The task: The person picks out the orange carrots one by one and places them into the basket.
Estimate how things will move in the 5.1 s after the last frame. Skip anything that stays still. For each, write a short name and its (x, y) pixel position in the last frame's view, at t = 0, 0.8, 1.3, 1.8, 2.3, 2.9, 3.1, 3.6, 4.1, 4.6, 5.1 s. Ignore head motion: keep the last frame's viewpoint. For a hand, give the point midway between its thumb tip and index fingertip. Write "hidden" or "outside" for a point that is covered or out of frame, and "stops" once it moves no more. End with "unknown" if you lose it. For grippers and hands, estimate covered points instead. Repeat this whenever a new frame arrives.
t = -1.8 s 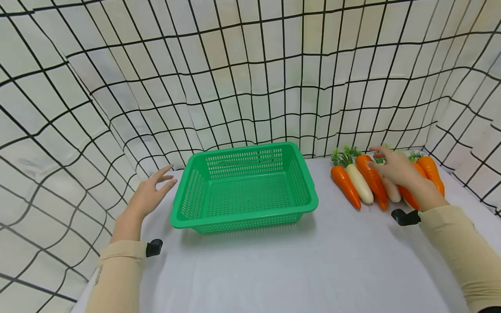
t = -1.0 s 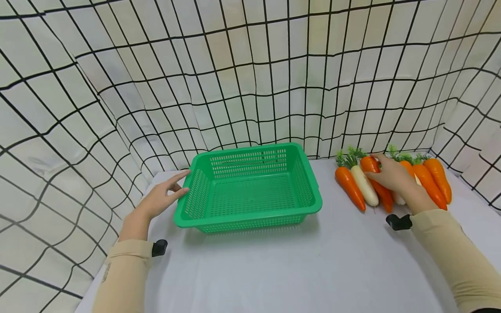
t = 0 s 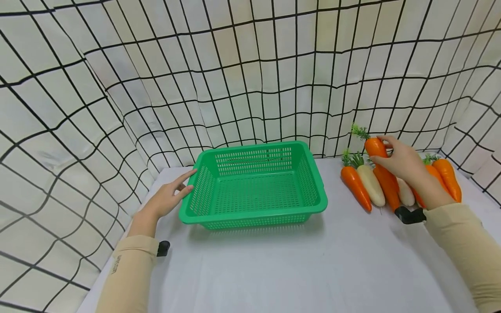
orange carrot with green top: (382, 162) (347, 149) (320, 141) (301, 143) (284, 149) (276, 165) (276, 170) (280, 185) stops
right hand: (363, 146) (327, 132) (306, 124) (289, 126) (272, 133) (261, 151) (261, 156) (263, 173) (267, 174) (268, 174) (271, 157)

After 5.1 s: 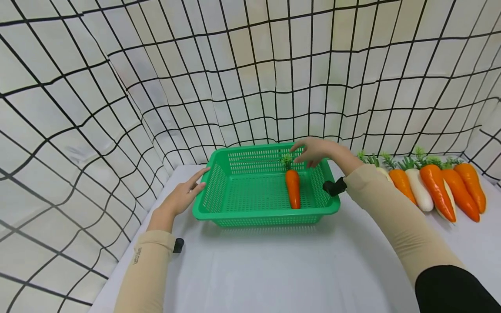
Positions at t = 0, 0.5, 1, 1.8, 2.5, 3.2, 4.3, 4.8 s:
orange carrot with green top: (370, 187) (370, 187) (370, 187) (370, 187) (369, 190) (362, 189) (356, 149) (335, 143)
right hand: (283, 156) (304, 147) (335, 156) (354, 173) (346, 176) (343, 172) (343, 129) (325, 124)

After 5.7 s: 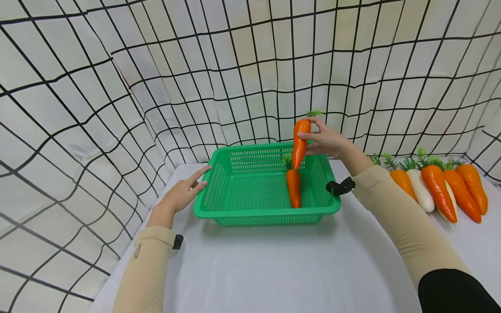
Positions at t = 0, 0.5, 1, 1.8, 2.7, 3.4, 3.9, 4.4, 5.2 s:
orange carrot with green top: (300, 143) (285, 147) (274, 161) (273, 180) (276, 189) stops
right hand: (291, 127) (275, 133) (263, 146) (265, 165) (263, 175) (268, 171) (273, 160) (293, 154) (367, 161)

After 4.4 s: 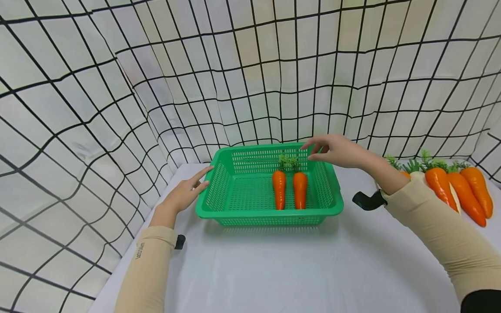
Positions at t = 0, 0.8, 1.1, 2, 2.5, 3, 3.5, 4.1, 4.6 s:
orange carrot with green top: (442, 192) (442, 192) (442, 192) hidden hidden hidden (423, 168) (385, 161) (349, 157)
right hand: (295, 155) (371, 163) (399, 160) unknown

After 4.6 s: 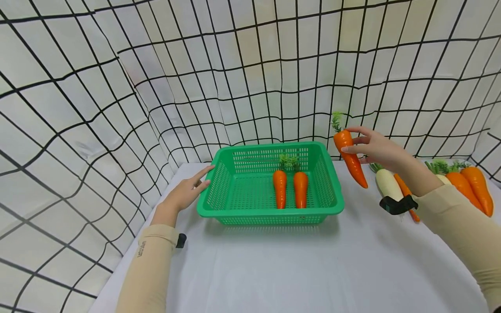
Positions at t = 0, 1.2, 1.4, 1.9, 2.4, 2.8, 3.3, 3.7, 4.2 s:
orange carrot with green top: (350, 156) (294, 142) (287, 143) (273, 153) (265, 165) (266, 174) (270, 184) (273, 188) (274, 188)
right hand: (333, 138) (279, 126) (274, 127) (261, 138) (251, 152) (250, 161) (255, 172) (258, 176) (260, 177)

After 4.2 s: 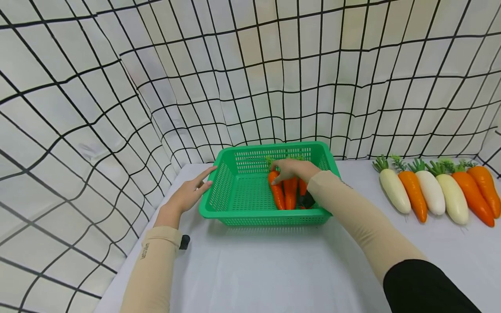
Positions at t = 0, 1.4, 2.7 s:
right hand: (262, 177) (293, 157) (417, 153)

